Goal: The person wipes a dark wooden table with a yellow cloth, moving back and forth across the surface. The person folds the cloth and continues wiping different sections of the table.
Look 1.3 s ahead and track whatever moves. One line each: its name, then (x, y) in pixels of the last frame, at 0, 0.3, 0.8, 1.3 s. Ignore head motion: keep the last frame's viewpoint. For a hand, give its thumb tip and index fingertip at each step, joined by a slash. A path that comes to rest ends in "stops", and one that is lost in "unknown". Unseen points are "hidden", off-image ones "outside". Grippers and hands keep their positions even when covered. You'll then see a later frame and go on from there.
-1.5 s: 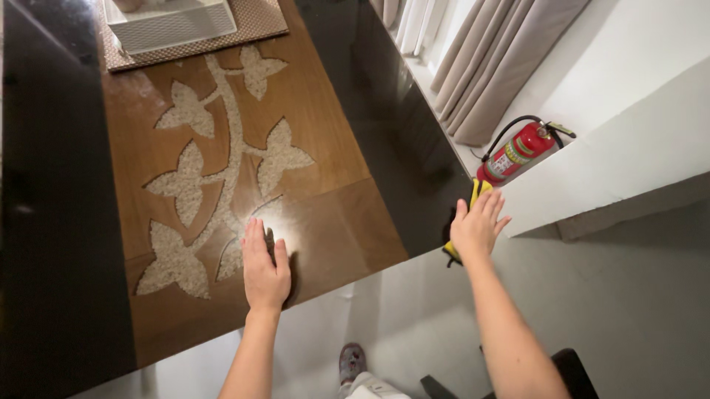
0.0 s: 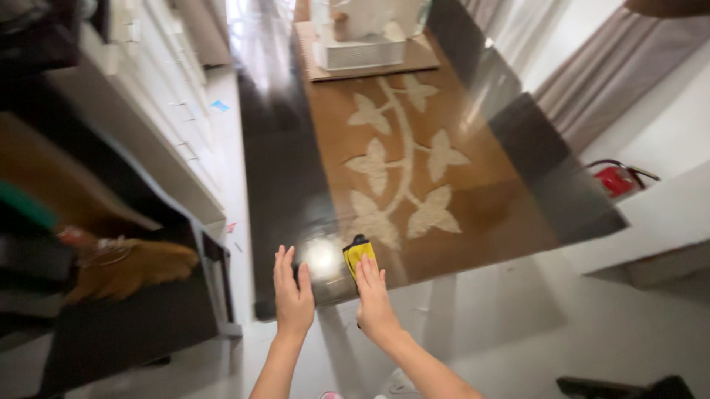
yellow cloth with black trim: (361, 264) (328, 271) (280, 310) (154, 253)
left hand: (304, 267)/(292, 248) (250, 292)/(247, 276) (210, 302)/(199, 281) (146, 277)/(105, 243)
right hand: (367, 295)/(359, 263) (339, 294)/(327, 269) (285, 291)/(272, 283) (179, 240)/(165, 231)

